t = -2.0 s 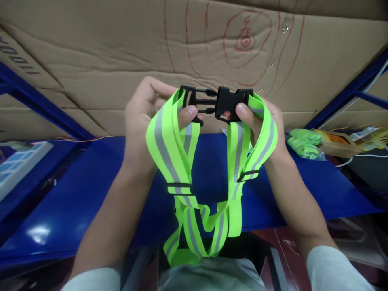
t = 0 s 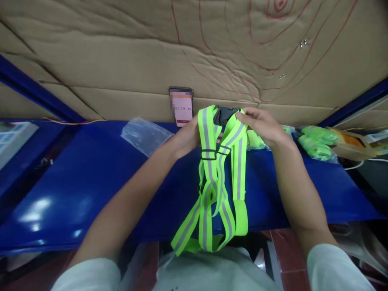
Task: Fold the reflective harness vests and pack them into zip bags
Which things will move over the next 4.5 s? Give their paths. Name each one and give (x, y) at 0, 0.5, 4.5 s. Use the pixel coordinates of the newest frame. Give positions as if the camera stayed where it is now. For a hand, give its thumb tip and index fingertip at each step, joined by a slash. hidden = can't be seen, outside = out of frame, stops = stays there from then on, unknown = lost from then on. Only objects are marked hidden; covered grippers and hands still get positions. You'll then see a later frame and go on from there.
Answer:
neon green reflective harness vest: (217, 174) (217, 175) (210, 160)
left hand: (215, 112)/(223, 123) (218, 122)/(218, 132) (208, 108)/(210, 113)
right hand: (234, 114)/(238, 121) (231, 119)/(235, 124) (217, 126)/(221, 125)

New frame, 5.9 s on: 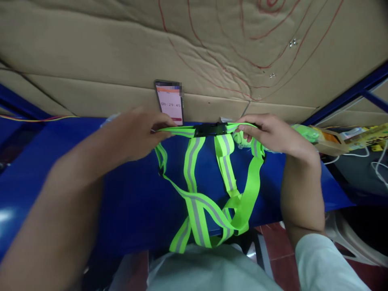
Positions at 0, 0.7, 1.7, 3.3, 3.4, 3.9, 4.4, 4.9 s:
neon green reflective harness vest: (209, 178) (205, 200) (201, 196) (205, 199) (204, 201) (200, 206) (200, 209) (199, 199)
left hand: (170, 132)/(176, 128) (114, 147)/(130, 138) (178, 165)/(176, 158) (195, 161)/(203, 143) (196, 164)/(205, 147) (188, 170)/(192, 158) (190, 168)/(190, 169) (197, 162)/(185, 148)
right hand: (237, 127)/(234, 132) (264, 155)/(255, 148) (225, 156)/(225, 155) (218, 157)/(212, 153) (217, 158)/(210, 151) (228, 172)/(215, 163) (208, 175)/(211, 173) (206, 169)/(210, 154)

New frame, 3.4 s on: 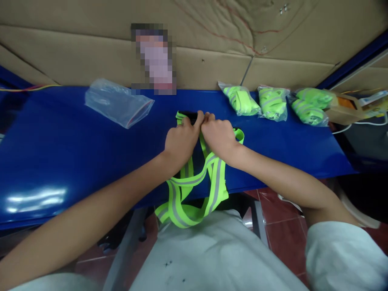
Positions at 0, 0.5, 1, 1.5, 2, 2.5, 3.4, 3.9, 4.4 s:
neon green reflective harness vest: (200, 168) (197, 172) (197, 176) (196, 168) (196, 169) (200, 177) (194, 159) (194, 153) (185, 158)
left hand: (190, 130)/(199, 113) (182, 137)/(186, 127) (184, 136)/(185, 138) (192, 131)/(178, 117) (196, 132)/(181, 114) (193, 120)/(189, 122) (191, 129)/(194, 126) (200, 141)/(201, 140) (191, 142)/(185, 149)
right hand: (212, 125)/(206, 120) (225, 138)/(211, 131) (204, 142)/(206, 142) (202, 138)/(207, 124) (200, 136)/(202, 124) (200, 118)/(204, 124) (198, 131)/(196, 130) (200, 136)/(197, 136) (199, 141)/(192, 113)

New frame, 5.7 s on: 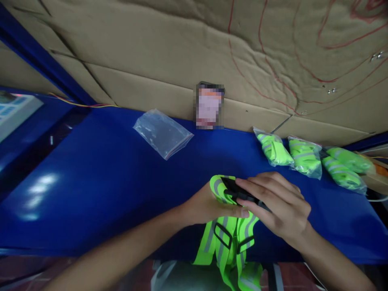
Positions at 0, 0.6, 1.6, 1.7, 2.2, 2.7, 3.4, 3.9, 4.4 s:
neon green reflective harness vest: (230, 226) (237, 217) (239, 216) (234, 218) (233, 217) (236, 215) (231, 220) (238, 209) (234, 208)
left hand: (257, 219)/(246, 206) (254, 219)/(244, 222) (240, 215)/(245, 162) (251, 224)/(256, 180) (263, 227)/(255, 207) (251, 216)/(256, 218) (248, 229)/(248, 227) (255, 241)/(250, 228) (245, 211)/(246, 222)
right hand: (238, 197)/(239, 184) (245, 174)/(247, 184) (255, 178)/(249, 175) (249, 182)/(244, 177) (239, 175)/(238, 172) (234, 177)/(229, 174) (230, 207)/(234, 210) (243, 190)/(245, 195) (243, 181)/(238, 173)

